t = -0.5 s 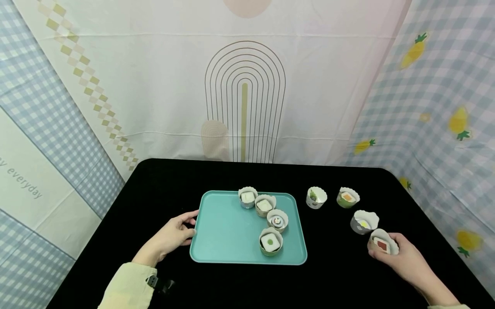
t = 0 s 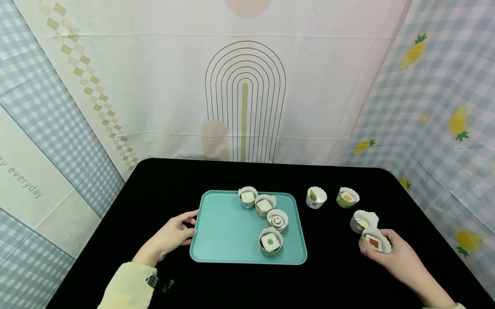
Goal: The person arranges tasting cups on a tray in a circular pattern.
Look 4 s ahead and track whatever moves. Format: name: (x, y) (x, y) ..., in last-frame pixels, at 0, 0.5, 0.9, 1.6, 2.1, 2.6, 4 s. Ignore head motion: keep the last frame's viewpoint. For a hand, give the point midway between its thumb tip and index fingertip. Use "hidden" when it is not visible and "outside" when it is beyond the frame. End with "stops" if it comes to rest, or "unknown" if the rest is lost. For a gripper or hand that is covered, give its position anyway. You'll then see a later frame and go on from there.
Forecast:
paper cup with red-square-topped white sample: (374, 242) (350, 231) (327, 227) (298, 225) (269, 225) (248, 228) (246, 241)
right hand: (369, 240) (344, 230) (322, 226) (291, 224) (263, 224) (244, 226) (244, 239)

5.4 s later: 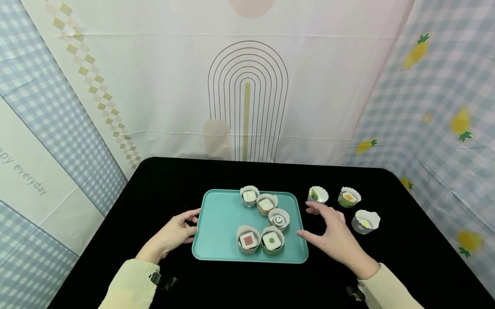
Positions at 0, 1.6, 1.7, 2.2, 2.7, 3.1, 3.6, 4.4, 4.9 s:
gray paper cup with yellow-topped sample: (366, 221) hidden (364, 221) (364, 221) (363, 219) (362, 219) (351, 215) (330, 208) (299, 200)

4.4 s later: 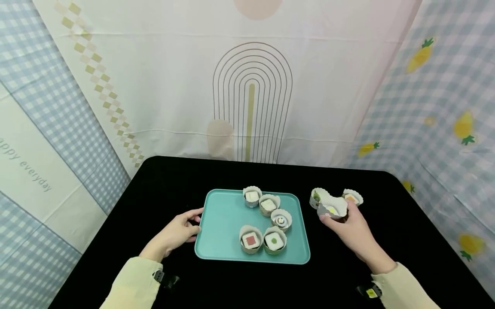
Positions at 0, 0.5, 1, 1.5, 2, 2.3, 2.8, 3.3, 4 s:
gray paper cup with yellow-topped sample: (333, 209) (302, 201) (269, 204) (250, 206) (242, 211) (242, 212) (239, 215) (236, 223) (236, 224)
right hand: (329, 207) (298, 200) (266, 204) (248, 206) (242, 207) (242, 207) (239, 212) (235, 215) (233, 220)

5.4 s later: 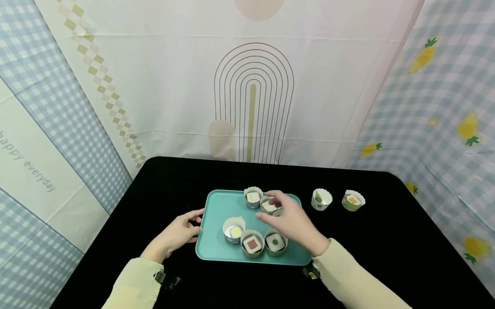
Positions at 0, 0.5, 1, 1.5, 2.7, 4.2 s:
right hand: (262, 203) (309, 195) (326, 195) (323, 196) (318, 200) (322, 195)

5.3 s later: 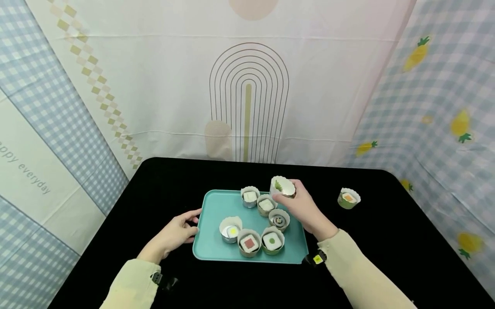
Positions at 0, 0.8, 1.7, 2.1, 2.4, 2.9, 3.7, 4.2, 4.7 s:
white paper cup with green sample: (282, 188) (242, 197) (228, 201) (225, 202) (224, 206) (224, 207) (225, 212) stops
right hand: (280, 188) (240, 198) (228, 201) (226, 203) (226, 204) (223, 203) (223, 208) (227, 206) (265, 191)

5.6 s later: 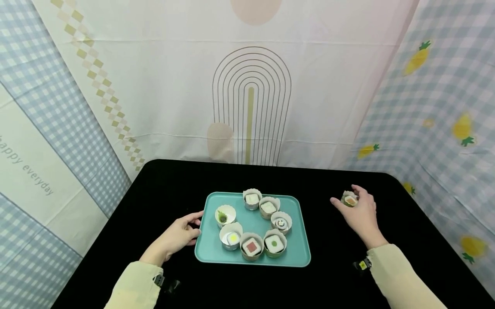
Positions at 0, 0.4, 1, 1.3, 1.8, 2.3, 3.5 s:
green paper cup with orange-topped sample: (350, 200) (350, 200) (352, 200) (350, 201) (348, 202) (348, 202) (342, 193)
right hand: (346, 191) (356, 193) (348, 202) (347, 201) (345, 203) (346, 203) (342, 193)

